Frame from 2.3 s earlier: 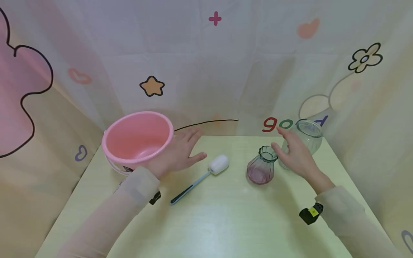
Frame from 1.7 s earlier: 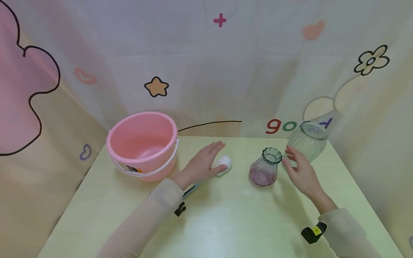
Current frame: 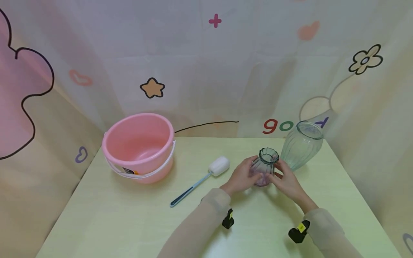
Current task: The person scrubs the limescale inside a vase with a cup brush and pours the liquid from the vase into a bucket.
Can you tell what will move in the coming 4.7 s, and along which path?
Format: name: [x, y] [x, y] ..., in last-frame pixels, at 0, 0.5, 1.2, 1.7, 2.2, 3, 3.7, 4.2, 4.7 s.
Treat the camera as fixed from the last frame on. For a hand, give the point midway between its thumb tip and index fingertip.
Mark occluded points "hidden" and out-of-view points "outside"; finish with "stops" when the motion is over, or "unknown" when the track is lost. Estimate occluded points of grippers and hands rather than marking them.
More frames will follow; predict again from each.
small purple-green glass vase: [264, 168] [264, 168] [258, 171] [246, 178] [236, 184] [224, 192] stops
left hand: [257, 162] [257, 162] [251, 165] [240, 172] [231, 178] [220, 187] [218, 189] [217, 188] [212, 187]
right hand: [266, 162] [264, 165] [258, 168] [248, 174] [239, 179] [228, 188] [226, 189] stops

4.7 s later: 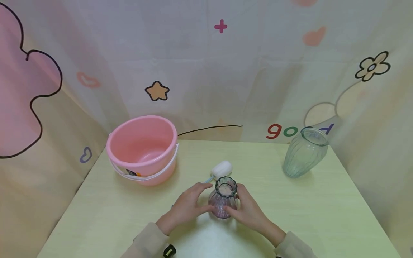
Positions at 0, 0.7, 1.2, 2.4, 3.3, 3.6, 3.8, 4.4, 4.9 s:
blue-handled cup brush with white sponge: [206, 182] [206, 182] [204, 184] [206, 173] [199, 167] [201, 166] [202, 165] [197, 171] [198, 164]
left hand: [214, 191] [193, 193] [185, 200] [192, 171] [191, 155] [196, 150] [199, 145] [204, 141] [203, 137]

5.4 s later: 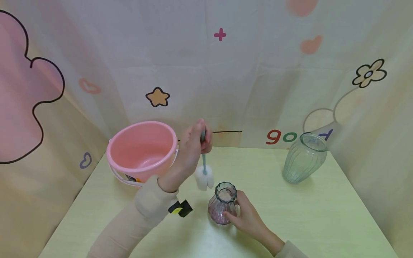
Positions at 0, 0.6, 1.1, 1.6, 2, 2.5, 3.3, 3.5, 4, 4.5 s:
blue-handled cup brush with white sponge: [204, 158] [214, 152] [226, 161] [229, 165] [229, 166] [229, 170] [228, 172] [230, 174] [230, 176] [228, 179]
left hand: [208, 132] [214, 124] [230, 132] [235, 136] [234, 136] [234, 140] [232, 144] [235, 145] [237, 148] [232, 149]

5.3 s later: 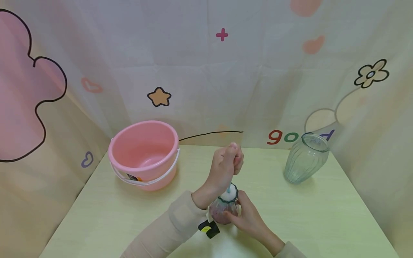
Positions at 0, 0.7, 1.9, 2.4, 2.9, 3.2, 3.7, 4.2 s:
blue-handled cup brush with white sponge: [229, 183] [229, 183] [229, 183] [230, 185] [231, 189] [231, 189] [232, 192] [233, 195]
left hand: [235, 153] [235, 155] [236, 157] [236, 157] [237, 158] [236, 159] [235, 162] [233, 167]

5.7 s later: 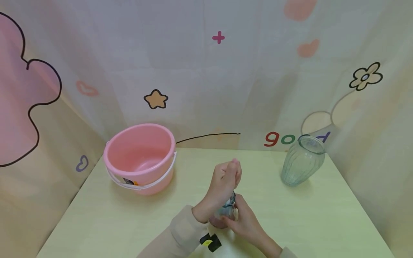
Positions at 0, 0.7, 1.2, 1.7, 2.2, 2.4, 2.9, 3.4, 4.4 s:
blue-handled cup brush with white sponge: [229, 200] [229, 208] [228, 207] [226, 199] [225, 195] [225, 196] [225, 199] [224, 196] [223, 193]
left hand: [235, 170] [235, 177] [233, 175] [230, 168] [229, 163] [228, 164] [226, 170] [226, 168] [225, 160]

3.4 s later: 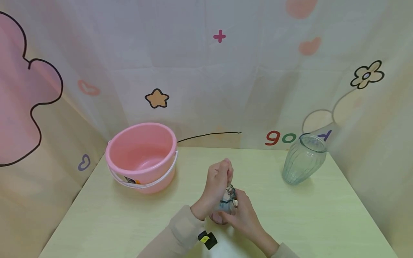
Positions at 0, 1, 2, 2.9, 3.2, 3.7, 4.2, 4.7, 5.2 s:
blue-handled cup brush with white sponge: [226, 195] [225, 192] [227, 199] [226, 195] [226, 195] [227, 203] stops
left hand: [228, 167] [227, 159] [230, 168] [231, 160] [231, 162] [233, 169] [235, 172] [233, 170] [231, 169]

